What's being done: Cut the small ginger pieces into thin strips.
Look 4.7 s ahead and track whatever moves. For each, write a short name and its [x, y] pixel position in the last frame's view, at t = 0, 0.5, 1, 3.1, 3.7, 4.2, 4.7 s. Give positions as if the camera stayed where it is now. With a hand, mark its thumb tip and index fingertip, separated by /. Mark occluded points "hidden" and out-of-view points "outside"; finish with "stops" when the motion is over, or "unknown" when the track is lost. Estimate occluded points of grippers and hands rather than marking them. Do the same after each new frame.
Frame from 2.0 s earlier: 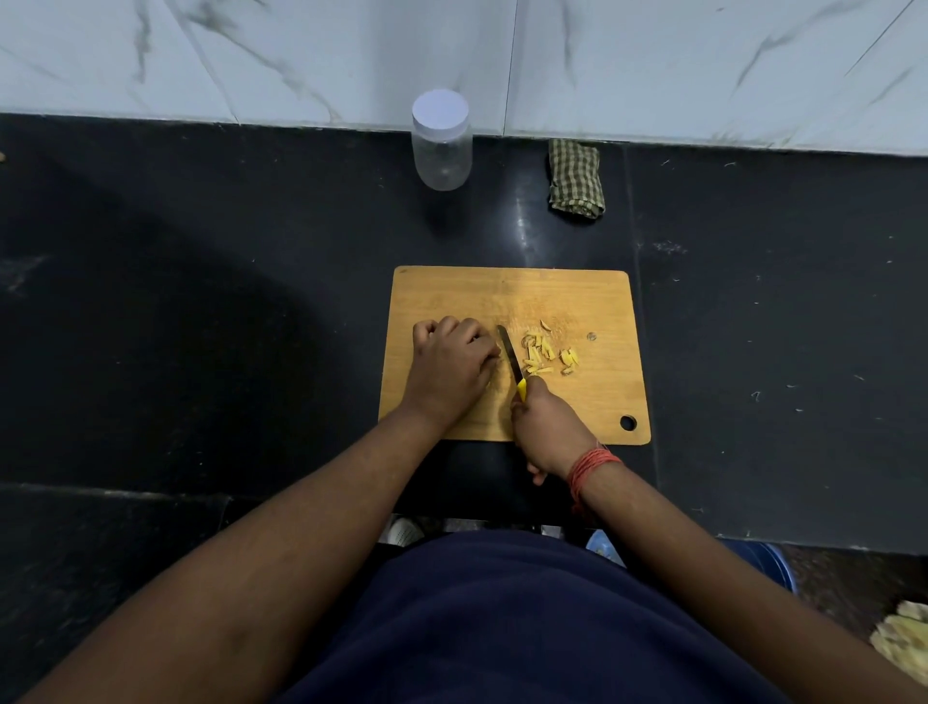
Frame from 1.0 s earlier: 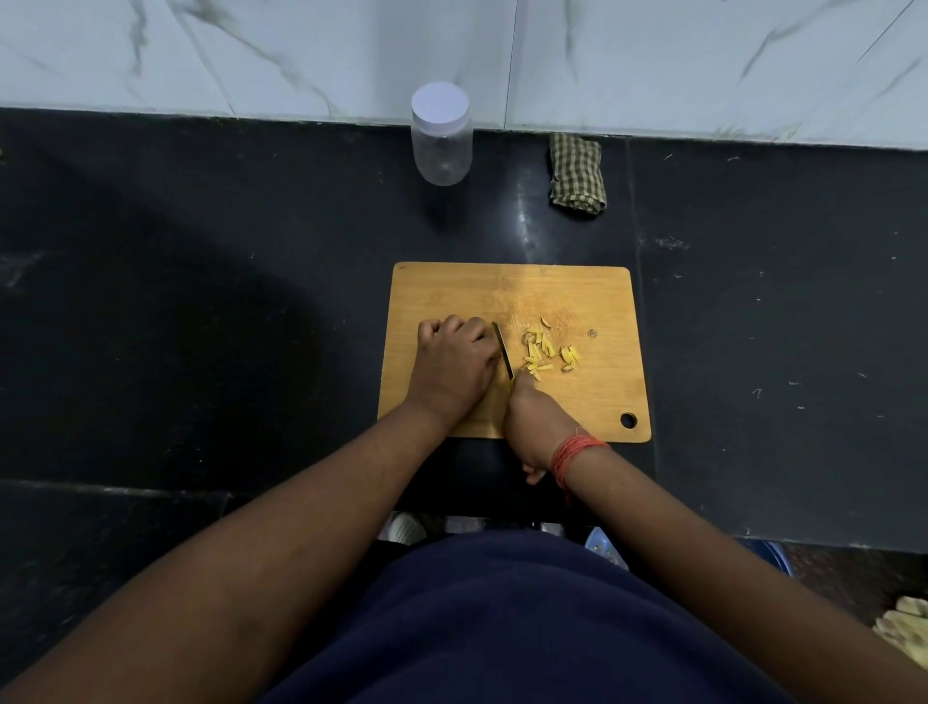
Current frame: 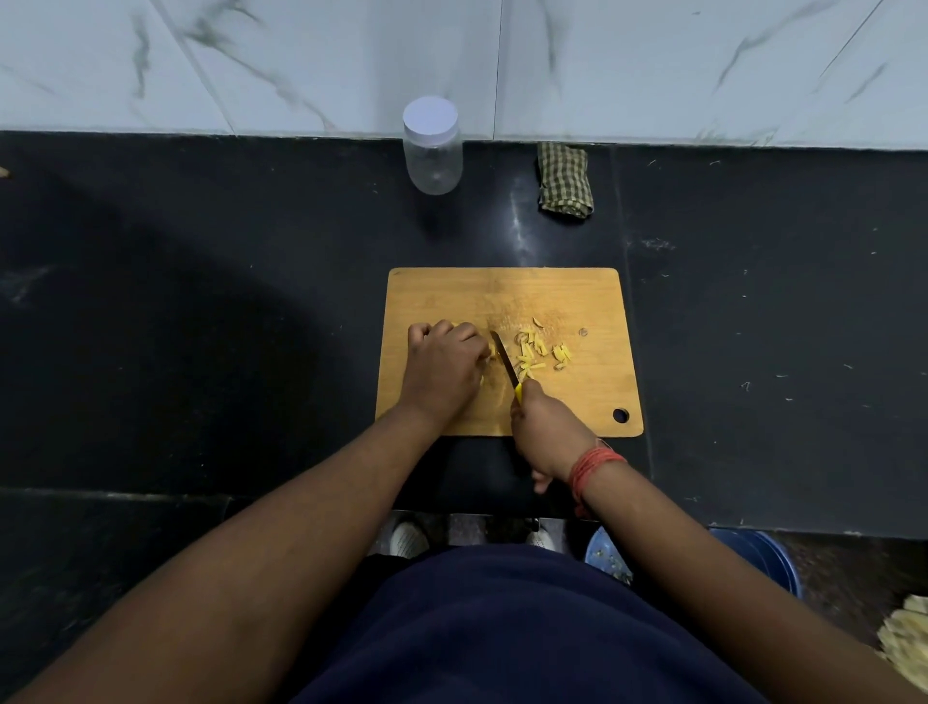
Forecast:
yellow-handled knife: [516, 383] [503, 375] [516, 411] [509, 402] [523, 404] [521, 395] [541, 405]
left hand: [482, 353]/[480, 355] [480, 354]/[479, 359] [484, 354]/[482, 357] [478, 351]/[476, 344] [463, 356]/[478, 349] [420, 353]/[420, 360] [445, 372]/[435, 360]
right hand: [527, 412]/[516, 400] [502, 404]/[503, 386] [504, 444]/[515, 453] [518, 435]/[521, 417] [534, 431]/[525, 422] [532, 426]/[522, 408] [546, 431]/[540, 415]

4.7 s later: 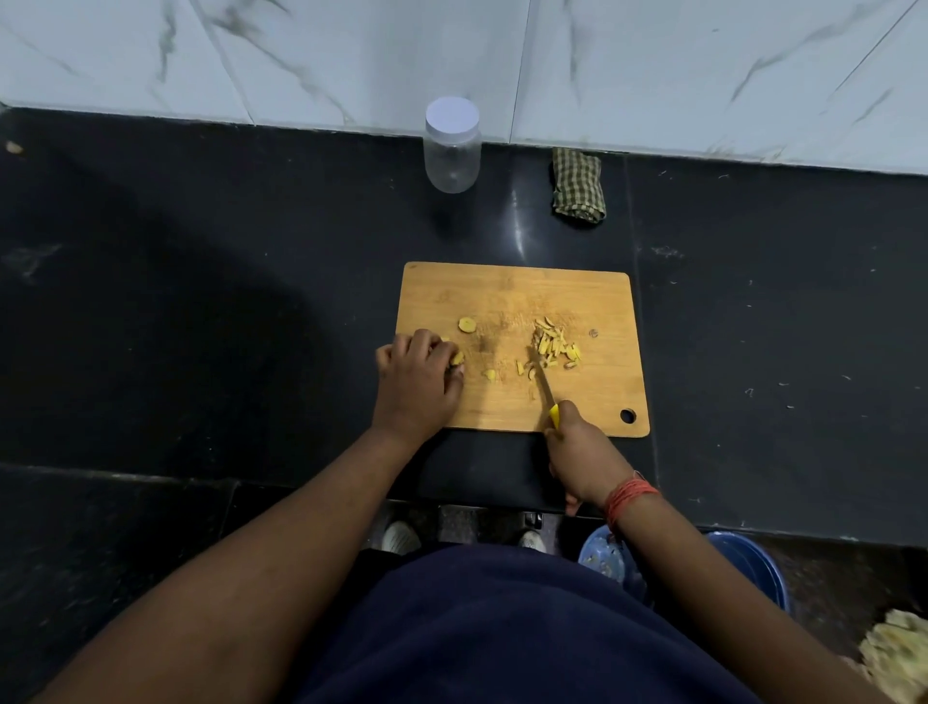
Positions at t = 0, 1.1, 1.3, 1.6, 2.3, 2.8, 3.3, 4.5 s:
yellow-handled knife: [551, 402] [531, 422] [522, 419] [551, 397] [542, 388] [535, 380] [546, 382] [541, 391]
stack of oval ginger slices: [458, 357] [463, 351] [473, 332] [496, 337] stops
left hand: [457, 367]/[447, 355] [466, 351]/[467, 331] [468, 342]/[477, 320] [496, 344]/[505, 322] [419, 336]/[420, 328] [433, 343]/[434, 331] [459, 338]/[454, 338] [483, 328]/[482, 321]
right hand: [556, 428]/[549, 413] [538, 447]/[532, 435] [528, 443]/[522, 432] [552, 421]/[545, 419] [540, 411]/[535, 412] [534, 403]/[531, 409] [542, 405]/[539, 407] [539, 412]/[532, 410]

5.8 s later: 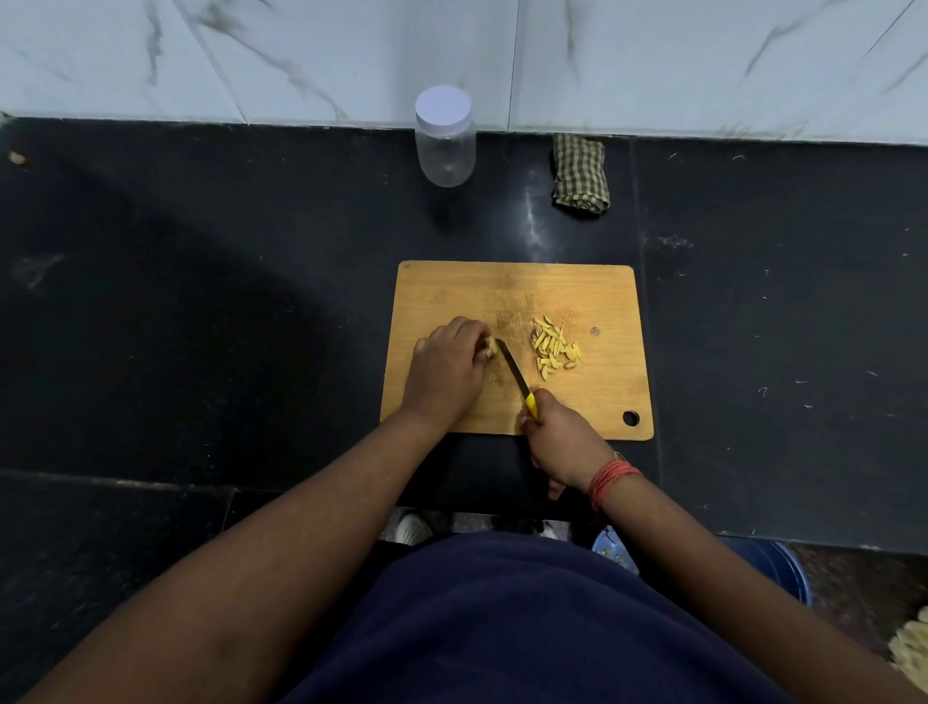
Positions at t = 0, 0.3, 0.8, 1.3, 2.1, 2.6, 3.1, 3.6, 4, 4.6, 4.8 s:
yellow-handled knife: [526, 390] [529, 389] [515, 376] [509, 369] [506, 379] [524, 410] [514, 384] [506, 380] [505, 379] [506, 382] [508, 388]
left hand: [485, 348]/[487, 333] [487, 351]/[490, 335] [483, 354]/[483, 352] stops
right hand: [525, 412]/[523, 411] [530, 411]/[525, 407] [519, 400]/[516, 400] [517, 401]/[510, 395] [503, 408]/[499, 401] [540, 459]/[528, 431] [526, 416]/[515, 409] [523, 415]/[505, 404] [520, 419]/[501, 391] [488, 428]/[500, 456] [506, 457]/[527, 461]

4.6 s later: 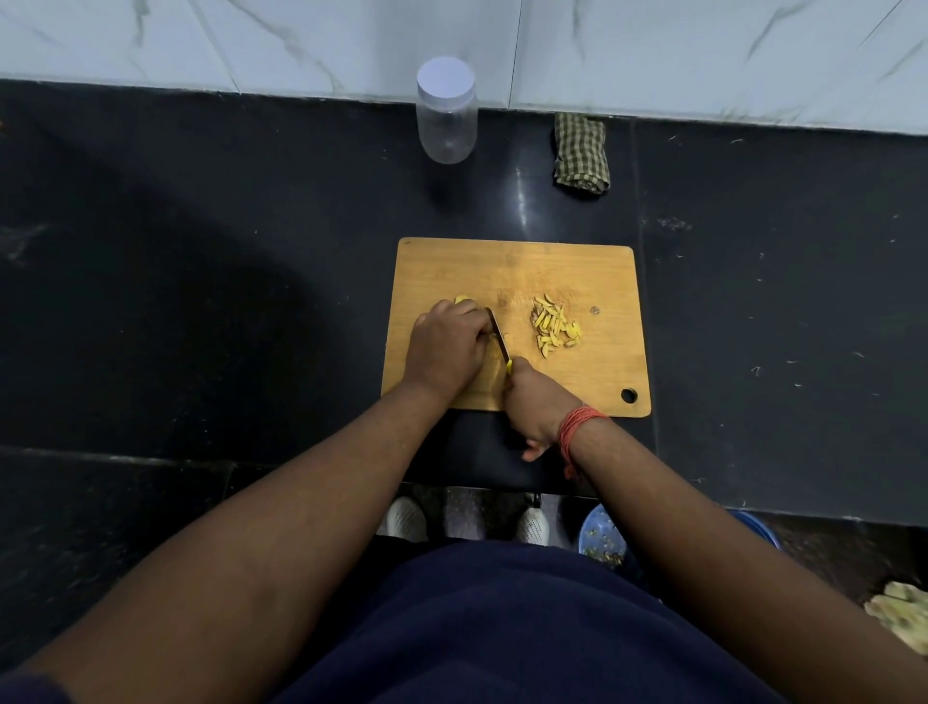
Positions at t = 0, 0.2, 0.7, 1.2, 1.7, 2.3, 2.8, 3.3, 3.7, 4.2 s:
yellow-handled knife: [508, 359] [509, 366] [529, 399] [511, 373] [545, 370] [552, 374] [540, 352] [521, 347] [534, 351] [532, 355]
large round ginger slice: [463, 299] [463, 299] [463, 299] [463, 299] [463, 299] [466, 307] [480, 317] stops
left hand: [481, 335]/[484, 335] [480, 335]/[484, 335] [485, 333]/[484, 333] [457, 332]/[454, 332] [435, 317]/[437, 307] [471, 313]/[458, 301] [427, 336]/[427, 325] [446, 340]/[451, 314] [442, 375]/[435, 351] [457, 358]/[440, 350]
right hand: [489, 404]/[500, 432] [507, 433]/[527, 437] [542, 429]/[526, 408] [524, 403]/[515, 390] [554, 402]/[544, 388] [556, 399]/[552, 387] [540, 374]/[541, 378] [520, 367]/[522, 369] [532, 372]/[535, 376] [530, 378]/[533, 382]

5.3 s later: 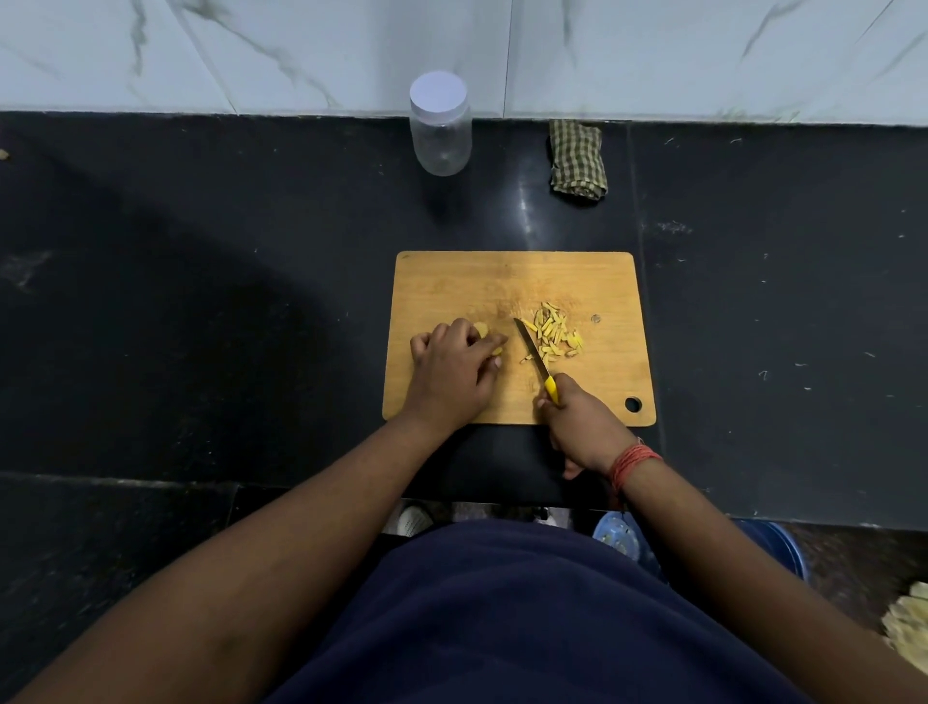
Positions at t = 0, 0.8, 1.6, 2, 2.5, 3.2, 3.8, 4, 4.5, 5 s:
yellow-handled knife: [545, 372] [547, 372] [546, 372] [545, 372] [540, 377] [534, 379] [537, 378] [538, 380] [537, 384] [534, 401]
left hand: [495, 357]/[497, 334] [497, 356]/[498, 340] [500, 360]/[488, 342] [505, 359]/[488, 336] [495, 356]/[486, 344] [493, 358]/[495, 336] [502, 352]/[494, 335] [500, 353]/[493, 335] [498, 360]/[485, 338] [485, 355]/[482, 346]
right hand: [540, 397]/[539, 397] [539, 394]/[542, 400] [539, 394]/[543, 402] [537, 395]/[540, 401] [533, 399]/[536, 405] [528, 402]/[530, 404] [529, 401]/[532, 406] [531, 403]/[533, 406] [531, 407]/[532, 407] [533, 424]/[533, 420]

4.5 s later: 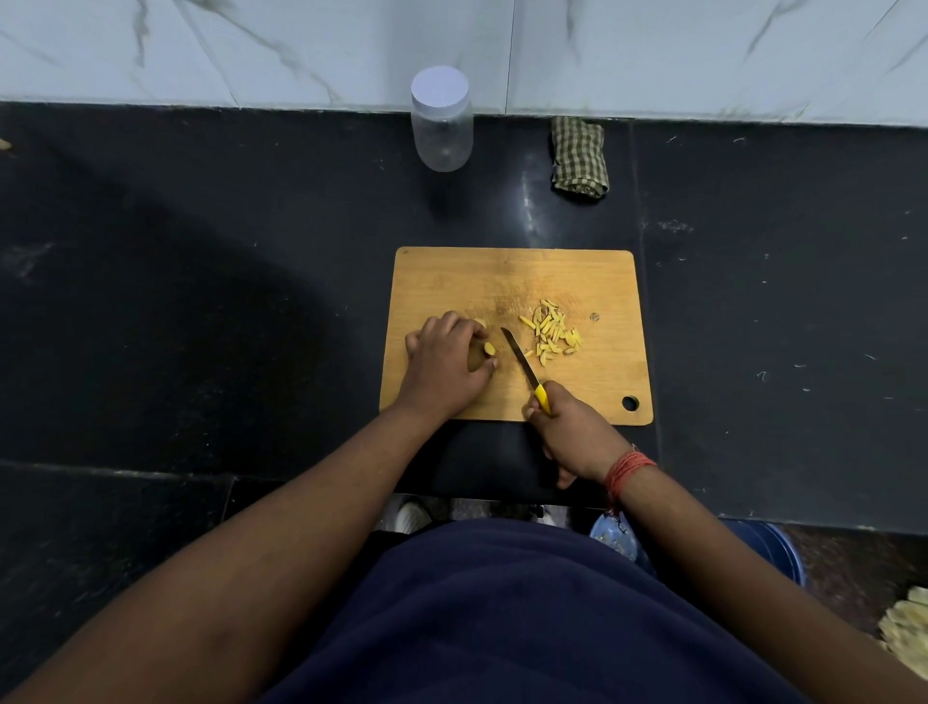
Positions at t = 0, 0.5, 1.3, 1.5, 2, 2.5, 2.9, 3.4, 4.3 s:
yellow-handled knife: [534, 382] [530, 398] [524, 401] [526, 395] [511, 386] [509, 386] [508, 385] [530, 420] [508, 392]
left hand: [496, 357]/[483, 335] [482, 352]/[480, 343] [487, 359]/[488, 342] [486, 355]/[484, 354] [485, 356]/[480, 357] stops
right hand: [527, 404]/[528, 405] [529, 421]/[529, 417] [529, 431]/[524, 412] [529, 424]/[521, 410] [516, 419]/[505, 412] [523, 419]/[511, 413] [503, 423]/[496, 436] [536, 459]/[534, 444] [519, 428]/[504, 420]

